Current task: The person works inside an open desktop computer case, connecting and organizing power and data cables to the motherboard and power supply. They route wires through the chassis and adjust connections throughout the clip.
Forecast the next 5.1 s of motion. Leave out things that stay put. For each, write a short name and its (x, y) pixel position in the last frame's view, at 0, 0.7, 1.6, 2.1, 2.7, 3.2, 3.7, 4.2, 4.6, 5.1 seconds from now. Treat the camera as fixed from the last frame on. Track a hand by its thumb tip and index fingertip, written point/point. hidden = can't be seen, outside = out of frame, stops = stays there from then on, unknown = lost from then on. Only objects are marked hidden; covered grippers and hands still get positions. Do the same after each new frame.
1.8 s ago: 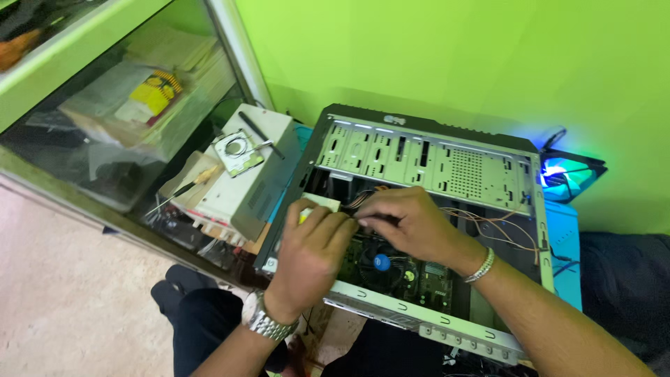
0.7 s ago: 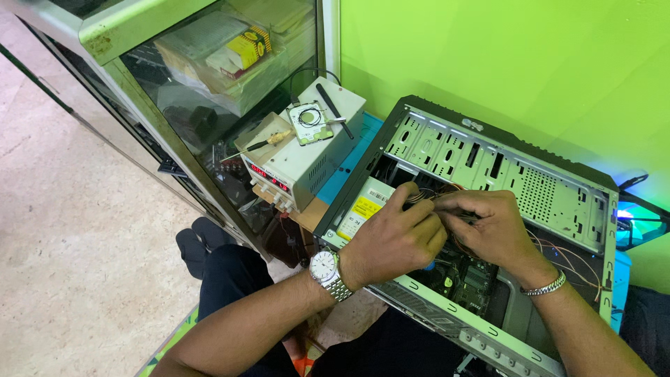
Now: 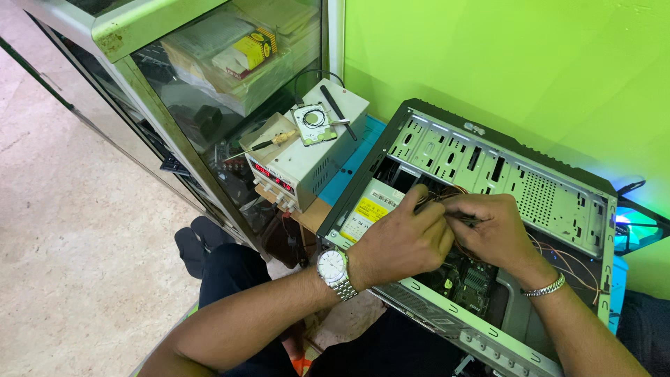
left hand: (434, 228)/(434, 232) (424, 203)/(435, 195) (423, 217)/(426, 207) (416, 208)/(424, 201) (424, 214)/(431, 207) (425, 215)/(432, 209) (424, 216)/(431, 210) (419, 210)/(424, 203) stops
right hand: (441, 216)/(434, 214) (446, 213)/(443, 209) (437, 221)/(435, 206) (455, 203)/(456, 199) (442, 215)/(437, 213) (442, 218)/(438, 219) (464, 201)/(451, 207) (450, 222)/(439, 210) (456, 219)/(437, 213) (463, 210)/(440, 211)

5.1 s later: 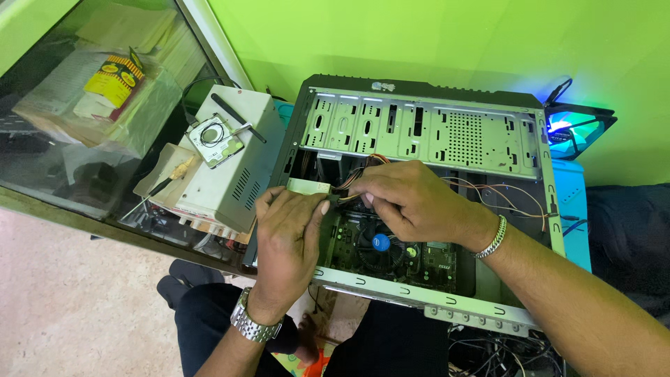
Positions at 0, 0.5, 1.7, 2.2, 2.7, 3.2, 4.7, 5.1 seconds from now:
yellow and black power cable: (350, 198) (343, 203) (352, 174) (364, 198) (369, 200) (366, 200) (363, 193) (361, 188)
left hand: (326, 201)/(332, 198) (324, 204)/(335, 193) (291, 213)/(281, 205) (276, 232)/(273, 230) (279, 225)/(270, 221) (279, 225)/(266, 216) (284, 206)/(277, 205) (276, 211)/(274, 225)
right hand: (370, 190)/(348, 199) (364, 195)/(343, 203) (351, 211)/(345, 212) (369, 275)/(368, 274) (359, 276)/(360, 270) (349, 271)/(353, 268) (358, 258)/(341, 256) (349, 243)/(353, 249)

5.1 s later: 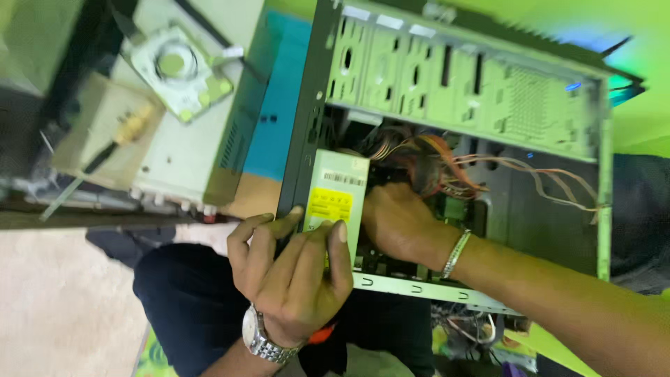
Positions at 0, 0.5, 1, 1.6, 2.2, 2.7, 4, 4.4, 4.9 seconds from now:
yellow and black power cable: (385, 152) (401, 176) (408, 185) (387, 206) (389, 224) stops
multicolored power wire bundle: (431, 162) (431, 162) (416, 177) (427, 161) (418, 165) (428, 186) (415, 164) (419, 167) (410, 165)
left hand: (339, 223)/(327, 235) (370, 243)/(364, 241) (388, 191)/(382, 192) (378, 164)/(372, 163) (404, 149)/(405, 150) (443, 185)/(442, 180) (389, 137)/(375, 145) (399, 156)/(387, 161) (379, 165)/(367, 167)
right hand: (367, 216)/(371, 222) (417, 230)/(417, 244) (423, 207)/(450, 177) (454, 173)/(467, 169) (462, 173)/(457, 167) (439, 176)/(446, 167) (456, 167)/(463, 167) (439, 181)/(451, 166) (433, 167)/(447, 162)

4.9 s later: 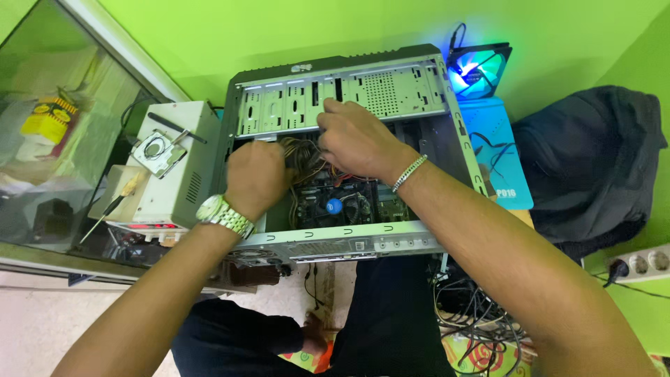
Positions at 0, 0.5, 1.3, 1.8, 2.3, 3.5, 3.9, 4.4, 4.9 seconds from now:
left hand: (285, 166)/(275, 169) (290, 165)/(287, 162) (307, 187)/(306, 155) (314, 185)/(305, 168) (313, 191)/(309, 174) (318, 190)/(313, 182) (321, 198)/(311, 193) (314, 198)/(308, 192) (324, 187)/(317, 174)
right hand: (324, 156)/(333, 150) (330, 159)/(324, 150) (326, 172)/(331, 165) (328, 166)/(335, 164) stops

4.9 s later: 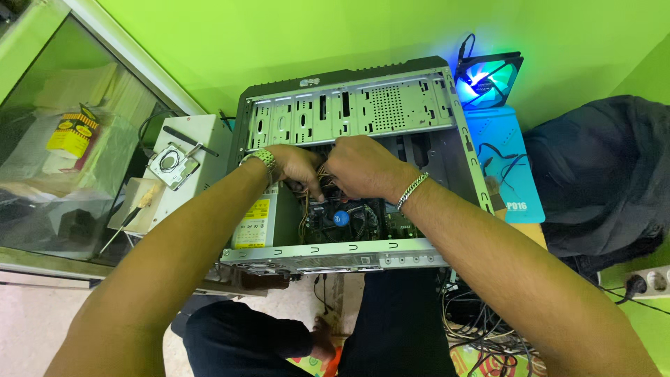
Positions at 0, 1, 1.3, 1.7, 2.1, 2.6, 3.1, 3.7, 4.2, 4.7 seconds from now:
left hand: (327, 199)/(322, 186) (315, 198)/(314, 188) (323, 200)/(315, 189) (317, 189)/(311, 185) (312, 192)/(308, 194) (315, 196)/(313, 188) (312, 199)/(316, 185) (320, 199)/(313, 187) (316, 198)/(310, 190) (315, 194)/(310, 189)
right hand: (336, 178)/(340, 173) (337, 179)/(346, 174) (335, 176)/(343, 173) (333, 175)/(331, 173) (333, 183)/(336, 182) (330, 189)/(332, 187) (332, 188)/(324, 177) (338, 187)/(334, 181) (328, 189)/(315, 174) (339, 188)/(341, 186)

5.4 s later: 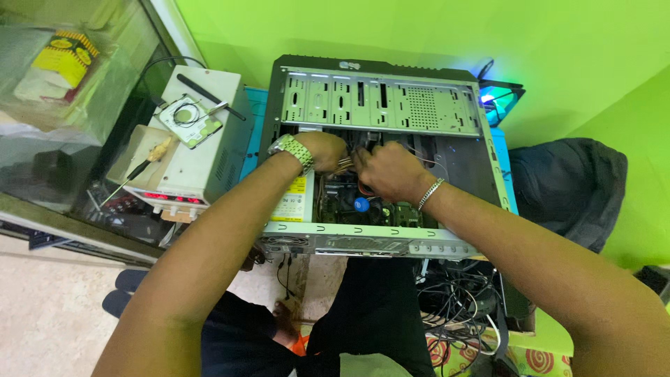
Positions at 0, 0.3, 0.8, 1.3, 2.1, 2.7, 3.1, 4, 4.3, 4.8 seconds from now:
multicolored power wire bundle: (351, 165) (351, 166) (343, 165) (347, 166) (346, 166) (351, 167) (353, 167) (376, 173) (355, 169) (346, 170)
left hand: (331, 182)/(332, 167) (334, 186)/(327, 166) (333, 193)/(330, 170) (334, 186)/(335, 167) (340, 184)/(334, 171) (337, 180)/(329, 173) (344, 174)/(334, 170) (345, 170)/(343, 162) (332, 169)/(326, 158) (326, 167)/(315, 151)
right hand: (371, 173)/(369, 171) (359, 170)/(352, 158) (352, 172)/(362, 173) (355, 168)/(353, 163) (354, 161)/(355, 160) (353, 165)/(347, 157) (352, 167)/(347, 159) (478, 338)/(482, 336) (506, 314)/(507, 330) (518, 220)/(516, 216)

